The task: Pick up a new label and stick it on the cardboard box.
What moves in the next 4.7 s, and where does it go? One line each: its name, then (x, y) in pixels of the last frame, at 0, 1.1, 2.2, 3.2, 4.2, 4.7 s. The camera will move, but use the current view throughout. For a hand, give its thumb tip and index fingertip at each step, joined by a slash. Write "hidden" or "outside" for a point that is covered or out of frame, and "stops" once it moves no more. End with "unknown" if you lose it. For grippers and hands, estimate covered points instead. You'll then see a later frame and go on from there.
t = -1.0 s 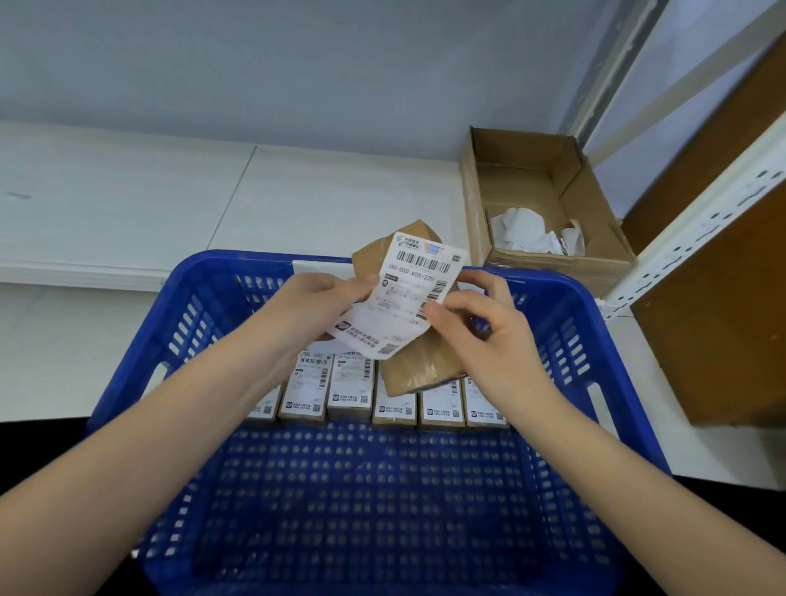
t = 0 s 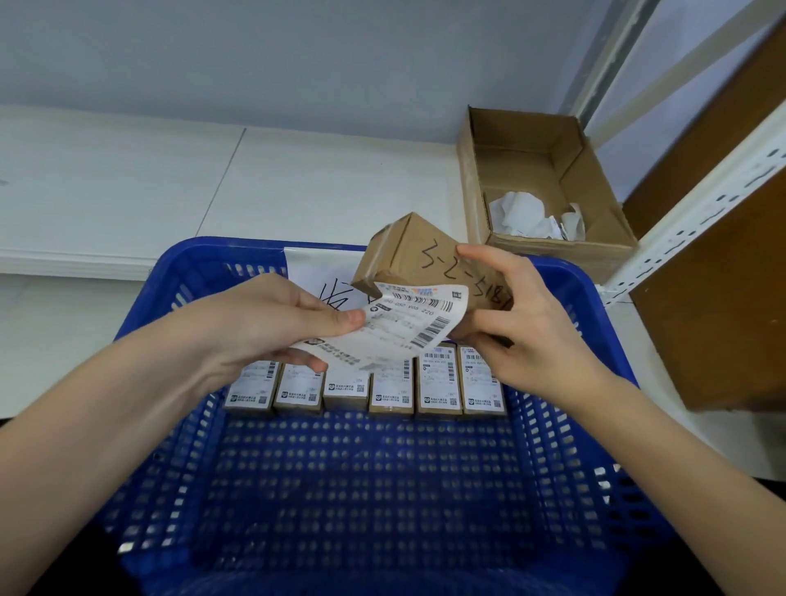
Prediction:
white shipping label: (391, 326) (379, 325) (387, 324) (395, 364) (396, 335) (395, 317)
small brown cardboard box: (430, 270) (445, 299) (389, 317) (399, 349) (395, 332) (397, 320)
left hand: (372, 320)/(368, 341) (353, 314)/(345, 333) (360, 318)/(359, 333) (373, 346)/(355, 357) (370, 320)/(354, 336) (375, 334)/(386, 315)
right hand: (458, 326)/(453, 332) (456, 316)/(458, 304) (439, 325)/(425, 292) (409, 360)/(429, 269) (414, 323)/(440, 265) (414, 311)/(433, 266)

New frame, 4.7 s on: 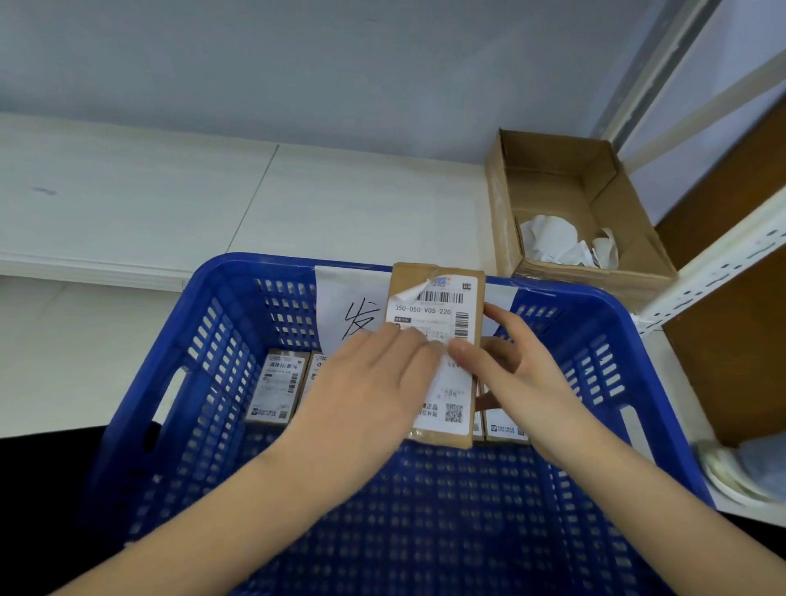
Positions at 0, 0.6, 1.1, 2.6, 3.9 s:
white shipping label: (432, 348) (429, 367) (413, 372) (410, 362) (254, 478)
small brown cardboard box: (434, 351) (429, 368) (413, 375) (411, 365) (254, 479)
left hand: (413, 366)/(424, 347) (430, 379)/(423, 299) (405, 331)/(374, 269) (460, 401)/(365, 299) (273, 525)/(218, 464)
right hand: (451, 342)/(470, 295) (440, 355)/(443, 302) (433, 365)/(435, 309) (429, 353)/(448, 312) (282, 517)/(293, 495)

